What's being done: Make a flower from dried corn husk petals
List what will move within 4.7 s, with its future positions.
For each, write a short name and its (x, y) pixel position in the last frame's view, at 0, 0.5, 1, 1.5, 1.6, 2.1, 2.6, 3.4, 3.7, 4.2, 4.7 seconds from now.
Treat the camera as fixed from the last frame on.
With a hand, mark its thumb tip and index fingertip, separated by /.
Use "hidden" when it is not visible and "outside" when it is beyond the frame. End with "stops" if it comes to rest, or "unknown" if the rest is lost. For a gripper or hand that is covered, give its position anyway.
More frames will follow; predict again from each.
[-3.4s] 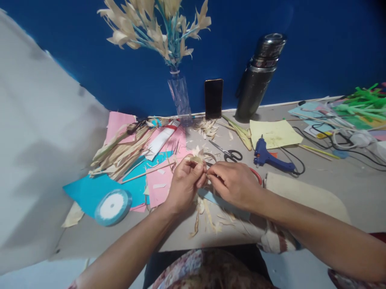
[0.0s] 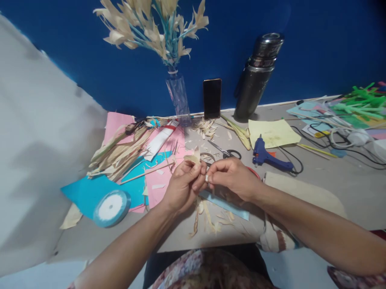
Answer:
small piece of white tape: (207, 177) (204, 180) (204, 179) (202, 178) (201, 178) (201, 179) stops
right hand: (210, 179)/(210, 185) (210, 183)/(207, 188) (209, 179)/(209, 180) (204, 176)/(208, 179) (206, 178)/(206, 177) (206, 176)/(203, 177) (206, 180)/(202, 183) (208, 179)/(206, 183) (211, 180)/(208, 185) (210, 182)/(209, 188) (208, 180)/(207, 185)

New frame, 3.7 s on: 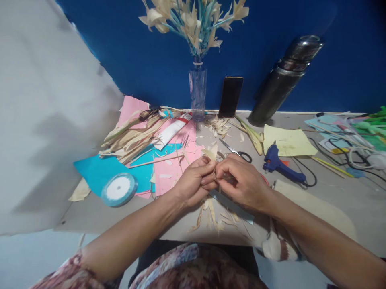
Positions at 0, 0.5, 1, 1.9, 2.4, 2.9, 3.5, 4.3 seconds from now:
small corn husk flower: (210, 153) (208, 152) (208, 151) (207, 151) (209, 152) (211, 154) (200, 148) (208, 146)
small piece of white tape: (216, 177) (216, 176) (215, 177) (218, 178) (216, 175) (229, 162) (216, 163) (225, 153)
left hand: (219, 162)/(209, 168) (217, 160)/(209, 167) (216, 159)/(209, 166) (215, 157)/(211, 167) (218, 159)/(212, 166) (219, 160)/(216, 161) (208, 150)/(199, 160) (217, 153)/(211, 159)
right hand: (223, 177)/(221, 181) (222, 179)/(222, 185) (221, 177)/(221, 181) (224, 181)/(223, 182) (223, 178)/(217, 180) (231, 159)/(235, 159) (221, 160)/(215, 161) (227, 154)/(226, 156)

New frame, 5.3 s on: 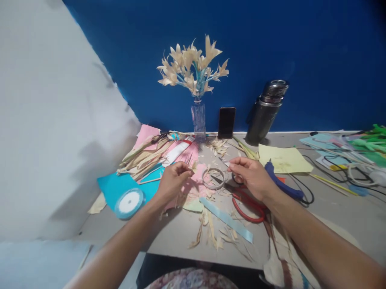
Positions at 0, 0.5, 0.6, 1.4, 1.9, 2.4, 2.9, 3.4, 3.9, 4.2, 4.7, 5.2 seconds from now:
small corn husk flower: (191, 169) (184, 168) (181, 169) (184, 167) stops
small piece of white tape: (227, 164) (224, 167) (224, 168) (223, 173) (220, 180) (219, 169) (217, 168) (223, 175) (224, 170) (224, 170) (222, 173) (221, 174)
left hand: (193, 172)/(192, 172) (179, 172)/(181, 174) (175, 169)/(177, 169) (202, 167)/(203, 169) (224, 185)/(217, 184) (210, 159)/(211, 171) (216, 169)/(212, 175) (222, 174)/(218, 180) (218, 171)/(218, 175) (212, 181)/(211, 180) (218, 170)/(213, 187) (223, 177)/(222, 179)
right hand: (228, 165)/(229, 166) (226, 167)/(226, 169) (225, 168)/(226, 169) (227, 176)/(226, 180) (224, 183)/(224, 185) (230, 174)/(223, 173) (228, 170)/(221, 169) (224, 174)/(225, 180) (226, 168)/(229, 178) (224, 170)/(229, 180) (223, 172)/(225, 178) (221, 174)/(225, 178)

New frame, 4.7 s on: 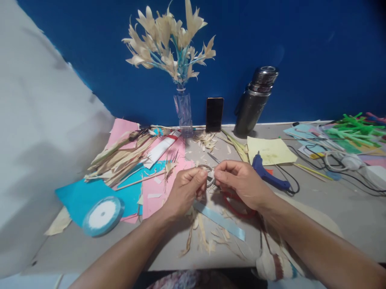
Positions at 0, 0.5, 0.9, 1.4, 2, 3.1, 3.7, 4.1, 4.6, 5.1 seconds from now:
small piece of white tape: (212, 173) (211, 175) (212, 177) (212, 180) (212, 180) (209, 179) (213, 185) stops
left hand: (207, 170)/(203, 190) (213, 178)/(212, 180) (211, 180)/(213, 182) (214, 180)/(214, 187) (213, 182)/(213, 187) (205, 181)/(206, 185) (207, 186)/(211, 193) stops
right hand: (213, 173)/(215, 179) (211, 174)/(215, 179) (211, 175)/(216, 181) (211, 179)/(216, 182) (213, 181)/(216, 184) (217, 179)/(213, 184) (218, 182)/(218, 187) stops

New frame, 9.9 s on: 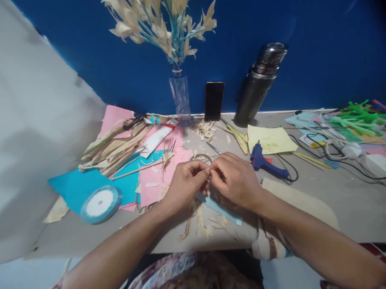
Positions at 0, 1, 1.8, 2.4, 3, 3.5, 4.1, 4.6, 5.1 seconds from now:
left hand: (211, 172)/(212, 178) (208, 173)/(208, 175) (208, 173)/(206, 177) (209, 174)/(207, 178) (205, 174)/(206, 177) (205, 178)/(208, 183) (206, 177)/(208, 180) (210, 175)/(209, 179) (206, 178)/(207, 182)

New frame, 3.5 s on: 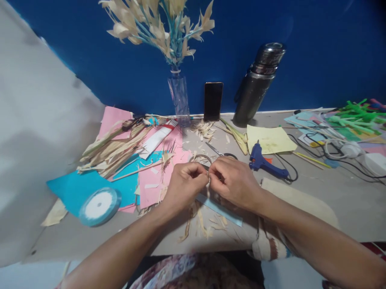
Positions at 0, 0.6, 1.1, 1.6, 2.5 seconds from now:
left hand: (205, 179)/(208, 184) (206, 177)/(208, 181) (209, 175)/(208, 180) (205, 179)/(206, 183) (207, 175)/(208, 176)

